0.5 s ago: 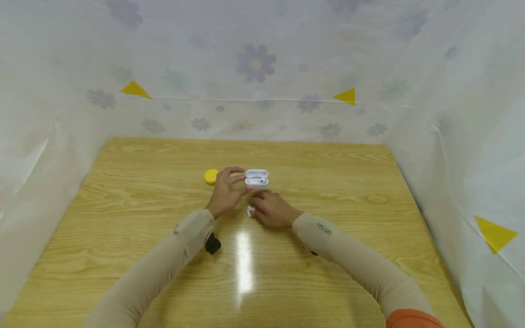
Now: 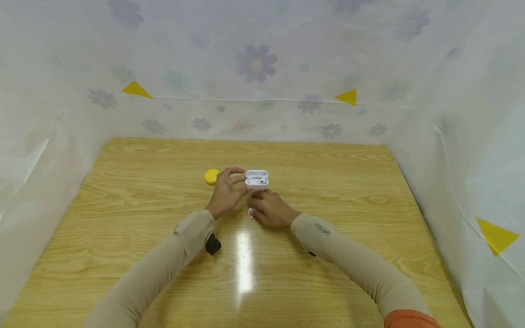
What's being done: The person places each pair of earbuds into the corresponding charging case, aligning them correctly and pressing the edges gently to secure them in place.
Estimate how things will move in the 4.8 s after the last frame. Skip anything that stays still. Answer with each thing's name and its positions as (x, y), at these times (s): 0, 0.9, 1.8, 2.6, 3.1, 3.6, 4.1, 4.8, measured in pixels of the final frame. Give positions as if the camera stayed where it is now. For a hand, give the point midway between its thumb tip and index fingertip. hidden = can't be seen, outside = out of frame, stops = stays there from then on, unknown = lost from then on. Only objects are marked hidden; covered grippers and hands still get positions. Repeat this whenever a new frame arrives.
white earbud charging case: (257, 179) (260, 180) (266, 179) stops
white earbud: (251, 212) (264, 211) (289, 179) (261, 180) (260, 182) (262, 181) (264, 181) hidden
left hand: (251, 179) (256, 182) (262, 183) stops
right hand: (252, 209) (266, 209) (291, 179) (266, 180) (265, 182) (268, 179) (274, 179) (274, 182)

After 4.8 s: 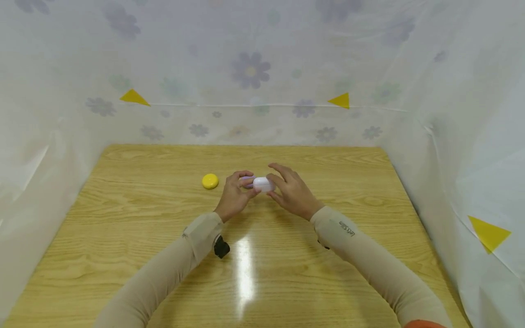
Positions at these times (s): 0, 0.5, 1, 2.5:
left hand: (262, 185) (262, 185) (264, 184) (263, 205)

